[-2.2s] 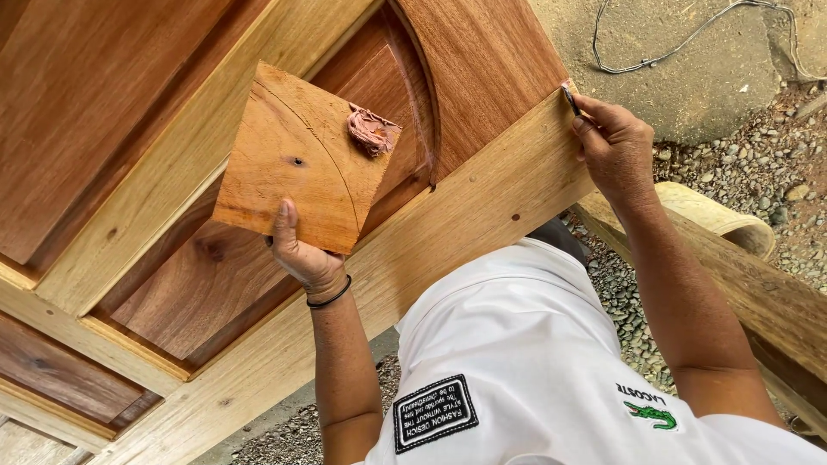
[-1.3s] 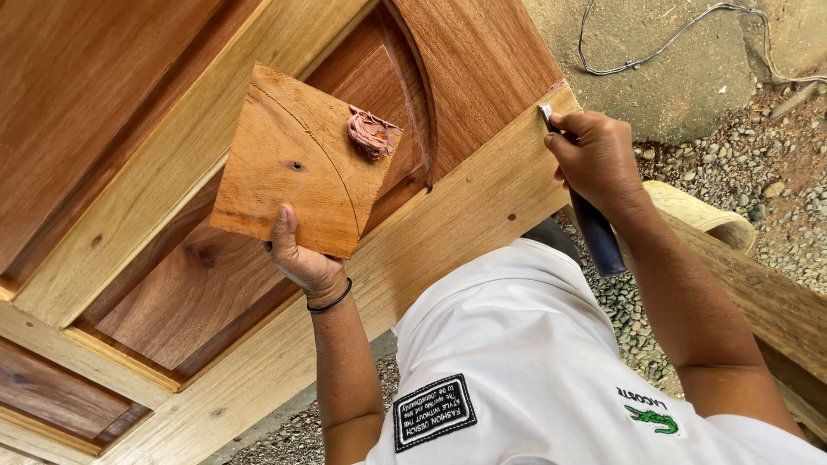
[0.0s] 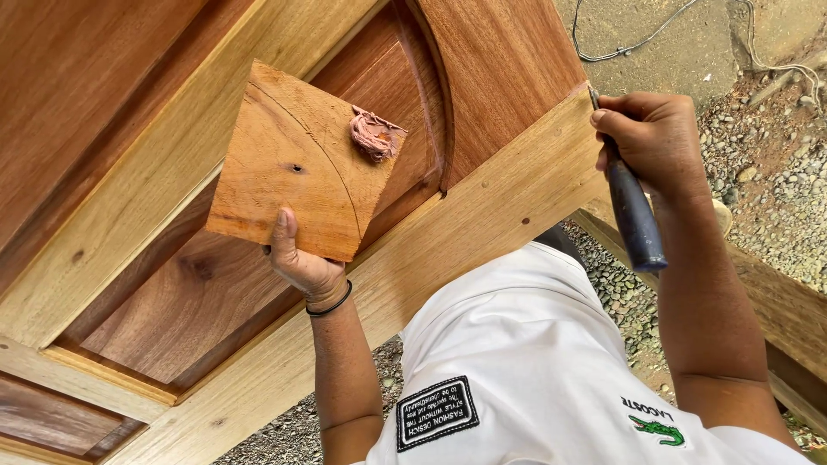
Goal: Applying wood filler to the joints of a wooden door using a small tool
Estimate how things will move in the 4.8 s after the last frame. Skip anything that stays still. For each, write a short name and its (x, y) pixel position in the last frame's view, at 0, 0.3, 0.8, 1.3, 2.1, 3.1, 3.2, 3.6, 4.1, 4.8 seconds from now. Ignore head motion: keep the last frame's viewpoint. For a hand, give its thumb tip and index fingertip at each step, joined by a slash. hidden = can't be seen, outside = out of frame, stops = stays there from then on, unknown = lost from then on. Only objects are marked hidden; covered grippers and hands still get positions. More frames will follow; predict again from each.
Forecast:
chisel with dark blue handle: (620, 178) (625, 162) (636, 150) (615, 155) (581, 177) (600, 171) (594, 175) (593, 192) (611, 173) (605, 160)
left hand: (287, 213)/(260, 185) (284, 219)/(265, 194) (291, 218)/(269, 193) (285, 208)/(276, 192) (277, 206)/(266, 192) (278, 202)/(262, 182) (271, 196)/(265, 181) (276, 198)/(269, 184) (278, 199)/(271, 186) (292, 202)/(289, 195)
right hand: (589, 120)/(586, 110) (598, 129)/(595, 105) (600, 120)/(596, 101) (587, 127)/(588, 114) (568, 120)/(574, 107) (583, 114)/(579, 104) (580, 118)/(579, 107) (567, 135)/(564, 125) (593, 132)/(593, 103) (581, 128)/(581, 111)

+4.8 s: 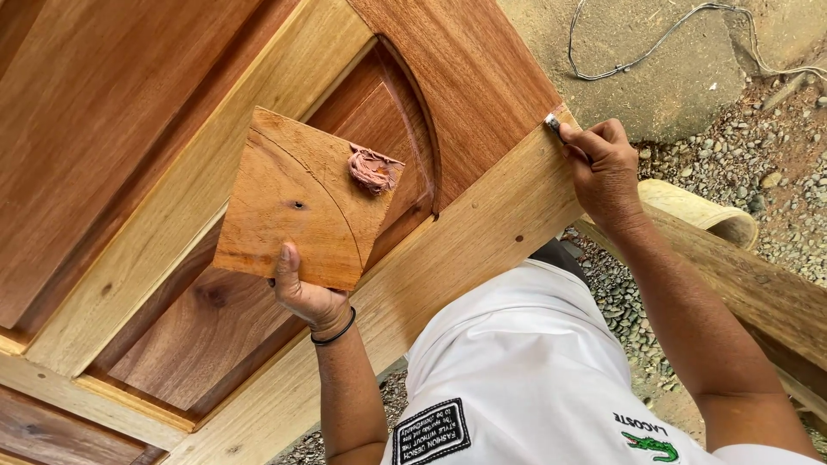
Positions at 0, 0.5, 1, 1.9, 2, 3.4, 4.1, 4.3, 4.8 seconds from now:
chisel with dark blue handle: (592, 174) (585, 213) (561, 197) (597, 180) (596, 178) (567, 208) (585, 192) (573, 208) (588, 208)
left hand: (284, 230)/(283, 225) (275, 236)/(273, 224) (273, 234)/(269, 221) (285, 244)/(266, 223) (286, 245)/(266, 221) (275, 229)/(270, 217) (284, 243)/(264, 219) (286, 241)/(269, 220) (287, 242)/(272, 221)
right hand: (566, 146)/(564, 130) (555, 161)/(554, 148) (551, 142)/(551, 130) (574, 147)/(572, 123) (571, 144)/(572, 122) (540, 154)/(539, 142) (561, 138)/(556, 128) (549, 153)/(541, 148) (555, 150)/(550, 147)

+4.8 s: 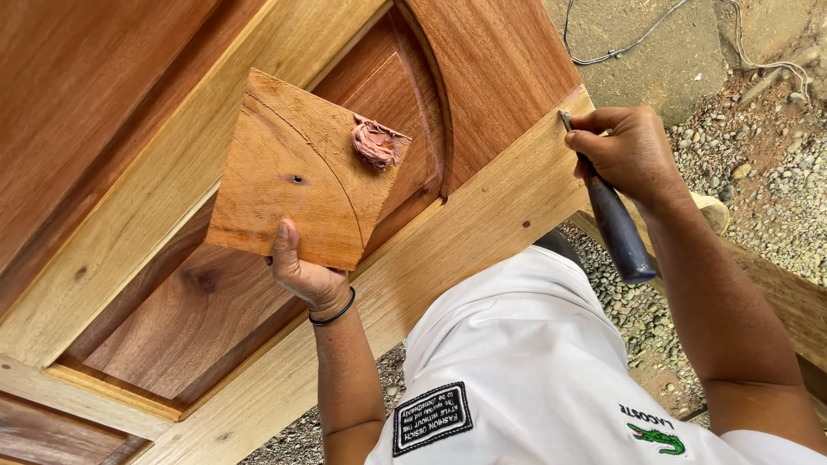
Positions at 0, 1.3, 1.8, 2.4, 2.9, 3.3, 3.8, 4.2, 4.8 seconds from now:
chisel with dark blue handle: (601, 195) (588, 204) (589, 183) (595, 187) (572, 202) (595, 180) (599, 187) (590, 182) (606, 223)
left hand: (288, 225)/(269, 201) (276, 218)/(272, 208) (279, 214)/(274, 200) (282, 215)/(272, 201) (278, 213)/(271, 199) (276, 216)/(269, 202) (281, 225)/(270, 207) (282, 219)/(269, 198) (298, 222)/(286, 209)
right hand: (570, 135)/(564, 131) (556, 151)/(553, 135) (575, 126)/(577, 110) (574, 131)/(573, 119) (552, 144)/(548, 132) (577, 123)/(576, 106) (569, 132)/(567, 118) (572, 125)/(570, 113) (568, 174)/(560, 157)

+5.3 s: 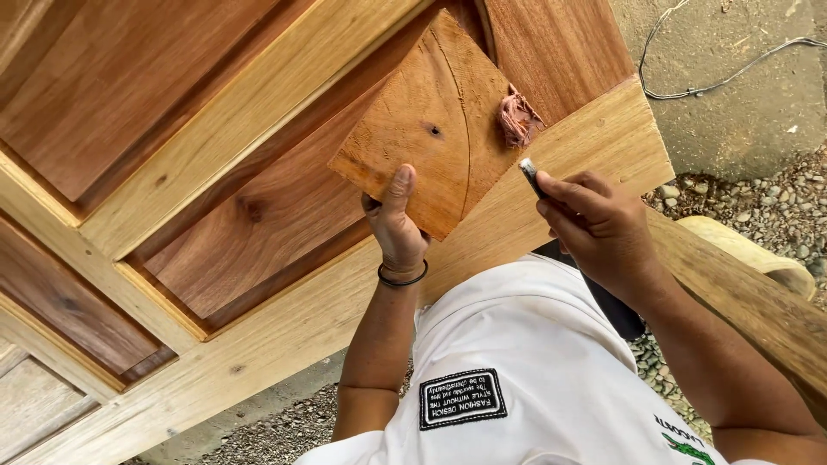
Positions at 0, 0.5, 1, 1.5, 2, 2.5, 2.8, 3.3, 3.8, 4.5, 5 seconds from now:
square wooden board with pink filler: (435, 127) (478, 144) (447, 146) (368, 154) (371, 149) (363, 146) (359, 144) (349, 140) stops
chisel with dark blue handle: (583, 252) (628, 250) (633, 251) (645, 160) (646, 165) (612, 195) (618, 174) (596, 182) (633, 172) (631, 171) (609, 198)
left hand: (409, 167)/(384, 152) (456, 195)/(424, 181) (432, 184)/(392, 169) (342, 187)/(330, 168) (345, 182)/(324, 158) (336, 180)/(318, 157) (332, 176)/(310, 155) (323, 175)/(306, 156) stops
right hand: (546, 206)/(541, 176) (578, 203)/(574, 182) (599, 202)/(589, 183) (617, 123)/(619, 106) (611, 119)/(611, 112) (592, 137)/(593, 127) (608, 113)/(605, 107) (583, 124)/(579, 124) (610, 116)/(610, 108) (603, 133)/(603, 116) (586, 141)/(586, 133)

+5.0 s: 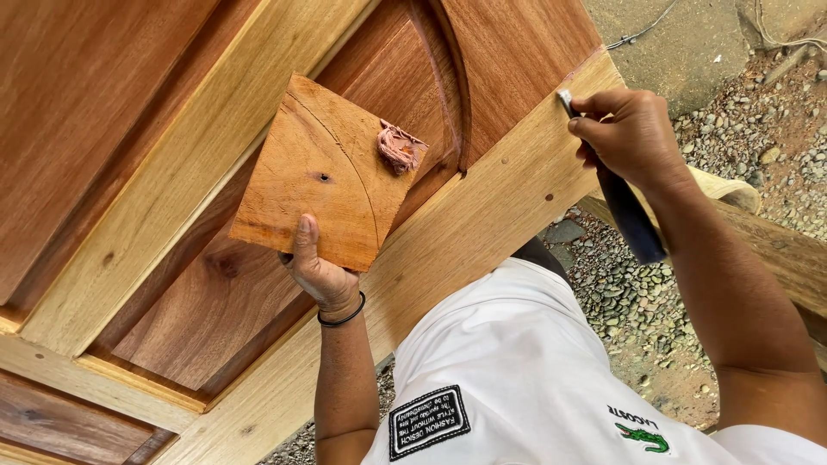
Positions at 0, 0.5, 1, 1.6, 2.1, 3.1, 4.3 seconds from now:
square wooden board with pink filler: (328, 174) (325, 172) (321, 173) (322, 172) (320, 173) (317, 199) (381, 194)
chisel with dark blue handle: (607, 176) (599, 158) (624, 148) (616, 154) (620, 150) (637, 166) (714, 50)
left hand: (308, 220)/(281, 200) (308, 217)/(282, 198) (302, 217)/(271, 198) (303, 216)/(272, 195) (301, 217)/(272, 195) (293, 237)/(277, 221) (373, 245)/(338, 224)
right hand: (572, 122)/(570, 113) (578, 99)/(571, 100) (584, 93)/(583, 92) (582, 98)/(581, 98) (584, 97)/(583, 91) (610, 144)/(615, 128) (658, 76)/(599, 47)

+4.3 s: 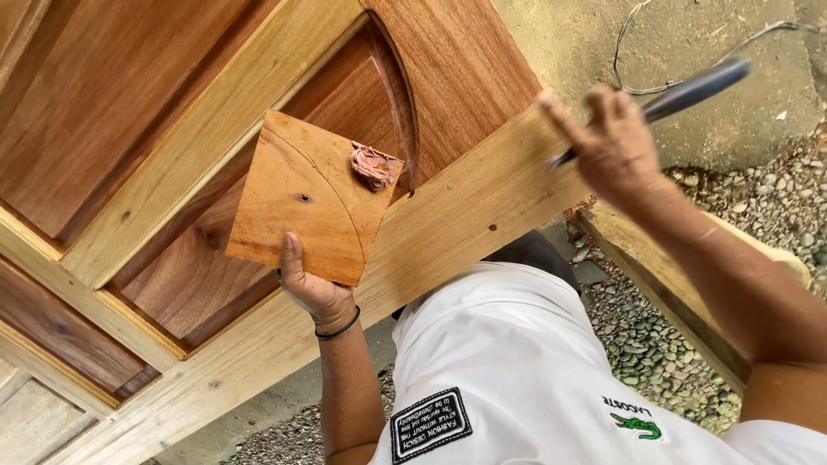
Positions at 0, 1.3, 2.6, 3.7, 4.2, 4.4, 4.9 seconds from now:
square wooden board with pink filler: (314, 198) (219, 368) outside outside outside outside (60, 446)
chisel with dark blue handle: (650, 112) (556, 238) (320, 406) (209, 406) (163, 403) (158, 410) (94, 457)
left hand: (292, 237)/(278, 216) (225, 407)/(219, 391) outside outside outside outside outside
right hand: (602, 129)/(543, 97) (549, 234)/(504, 206) (295, 396)/(295, 396) (189, 405)/(194, 400) (142, 394)/(135, 389) (132, 395)/(127, 390) (87, 449)/(68, 452)

